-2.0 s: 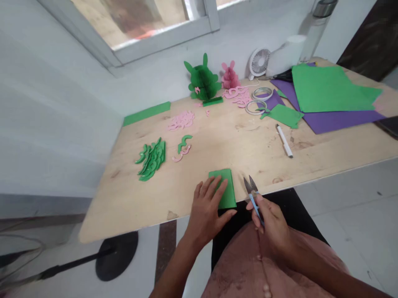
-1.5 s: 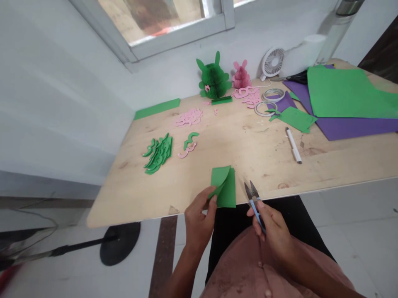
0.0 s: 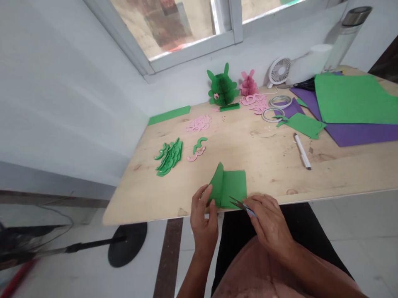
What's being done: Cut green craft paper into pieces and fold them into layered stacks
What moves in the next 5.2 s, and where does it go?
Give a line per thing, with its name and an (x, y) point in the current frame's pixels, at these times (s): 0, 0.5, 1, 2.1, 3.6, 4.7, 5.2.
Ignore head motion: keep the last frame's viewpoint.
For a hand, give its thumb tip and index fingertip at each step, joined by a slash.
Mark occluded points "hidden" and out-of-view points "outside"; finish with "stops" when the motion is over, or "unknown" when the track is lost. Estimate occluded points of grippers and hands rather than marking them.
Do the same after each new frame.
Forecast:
left hand: (213, 203)/(211, 188) (216, 200)/(211, 193) (223, 200)/(218, 192) (229, 204)/(224, 189) (215, 190)/(211, 184) (212, 181)/(204, 175) (212, 170)/(211, 169)

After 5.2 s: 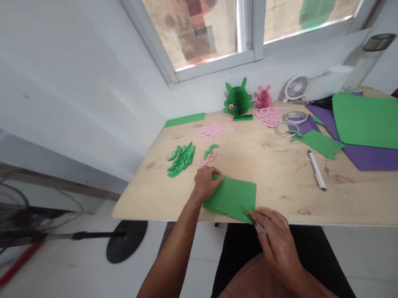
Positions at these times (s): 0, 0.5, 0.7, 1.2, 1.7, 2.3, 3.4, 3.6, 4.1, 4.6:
blue-handled thread snips: (254, 220) (254, 220) (254, 220) (253, 220) (253, 220) (271, 218) (259, 210) (255, 213) (284, 187) (275, 191)
folded green paper stack: (230, 199) (232, 200) (233, 201) (230, 197) (230, 198) (244, 201) (245, 202) (246, 206) (247, 196) (253, 197)
small green paper square: (216, 192) (217, 188) (220, 186) (217, 162) (221, 160) stops
left hand: (221, 178)/(220, 176) (212, 170)/(210, 171) (217, 169)/(214, 167) (211, 151)/(212, 148) (207, 177)/(213, 185) (234, 212)/(238, 205) (237, 223)/(244, 216) (236, 225)/(244, 219) (228, 193)/(230, 194) (241, 184)/(240, 183)
right hand: (262, 230)/(251, 216) (263, 230)/(251, 216) (262, 230)/(251, 216) (262, 229)/(251, 216) (262, 230)/(251, 215) (269, 226)/(260, 212) (267, 220)/(256, 207) (263, 223)/(252, 208) (281, 196)/(269, 189) (265, 198)/(263, 201)

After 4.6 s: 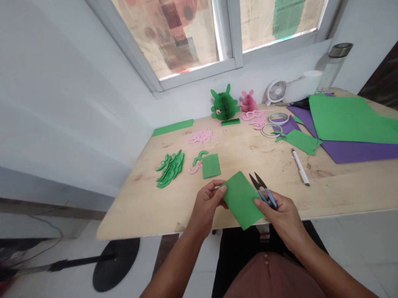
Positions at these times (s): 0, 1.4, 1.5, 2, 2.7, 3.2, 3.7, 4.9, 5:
blue-handled thread snips: (263, 191) (264, 188) (265, 187) (268, 178) (262, 180) (267, 206) (279, 212) (278, 246) (277, 248)
folded green paper stack: (243, 199) (246, 200) (246, 200) (243, 198) (247, 205) (241, 205) (253, 205) (256, 206) (256, 205)
left hand: (229, 188)/(229, 186) (243, 194)/(244, 188) (243, 194)/(244, 188) (238, 194)/(239, 197) (241, 195)/(235, 201) (244, 183)/(241, 188) (257, 232)/(255, 212) (254, 219)/(253, 221) (253, 218)/(252, 220)
right hand: (254, 199)/(253, 202) (257, 194)/(254, 192) (257, 193)/(254, 193) (259, 184)/(256, 182) (254, 186)/(260, 195) (258, 209)/(258, 220) (269, 212)/(265, 219) (287, 241)/(270, 256) (284, 244)/(268, 260)

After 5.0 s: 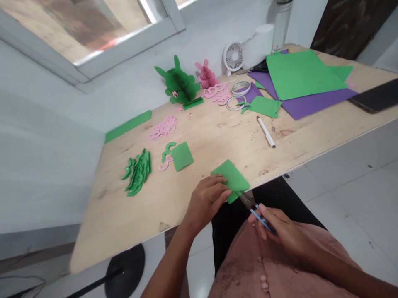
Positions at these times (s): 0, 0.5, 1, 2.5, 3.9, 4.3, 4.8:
blue-handled thread snips: (254, 210) (264, 196) (255, 192) (263, 181) (275, 178) (271, 181) (265, 181)
folded green paper stack: (230, 180) (231, 181) (229, 182) (234, 183) (246, 179) (246, 181) (241, 183)
overlapping green paper pieces: hidden hidden hidden (217, 195) (211, 140) stops
left hand: (229, 193)/(230, 195) (228, 192)/(229, 195) (226, 195)/(229, 196) (211, 196)/(220, 191) (205, 160)/(210, 152) (231, 195)/(243, 182) (232, 185)/(240, 181)
right hand: (260, 205)/(249, 222) (256, 202)/(254, 208) (245, 197)/(244, 201) (252, 189)/(264, 202) (264, 183)/(273, 198) (260, 187)/(268, 201) (253, 187)/(260, 199)

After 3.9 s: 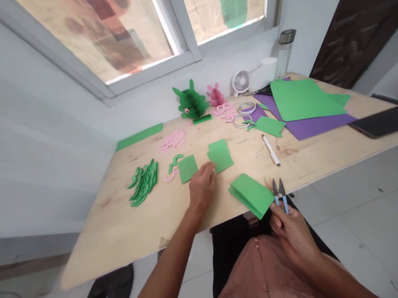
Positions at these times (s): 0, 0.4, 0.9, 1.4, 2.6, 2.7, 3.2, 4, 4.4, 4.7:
blue-handled thread snips: (280, 196) (277, 200) (271, 199) (270, 194) (268, 192) stops
folded green paper stack: (252, 195) (252, 198) (247, 200) (247, 199) (243, 194) (243, 194) (246, 193) (244, 197) stops
left hand: (212, 174)/(217, 166) (237, 211)/(249, 199) (238, 201)/(246, 197) (244, 182)/(247, 184) (244, 177)/(242, 181) (244, 176)/(242, 180) (238, 176)/(247, 161) (254, 218)/(246, 193) (235, 192)/(235, 195) (232, 191)/(235, 193)
right hand: (270, 202)/(279, 218) (266, 205)/(275, 221) (259, 204)/(266, 219) (258, 200)/(266, 215) (259, 198)/(266, 213) (259, 198)/(266, 214) (259, 197)/(265, 212) (258, 195)/(264, 212) stops

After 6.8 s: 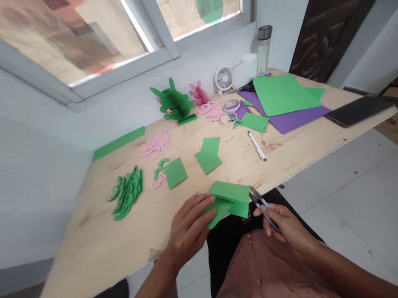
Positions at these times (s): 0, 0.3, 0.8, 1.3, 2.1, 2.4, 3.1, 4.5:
blue-handled thread snips: (263, 207) (262, 206) (262, 206) (261, 205) (260, 209) (256, 212) (254, 213) (254, 219)
folded green paper stack: (231, 198) (231, 199) (230, 198) (231, 196) (227, 202) (224, 203) stops
green paper rectangle: (216, 213) (180, 169) (205, 149) stops
left hand: (208, 219)/(217, 216) (174, 173)/(176, 166) (209, 182)/(213, 172) (242, 215)/(242, 199) (233, 221)/(241, 214) (228, 225)/(237, 216) (215, 201)/(212, 188) (215, 235)/(215, 231)
right hand: (259, 204)/(255, 217) (258, 204)/(254, 218) (258, 203)/(254, 217) (258, 204)/(255, 217) (256, 209)/(253, 220) (253, 213)/(251, 224) (250, 215)/(248, 226) (241, 213)/(239, 226)

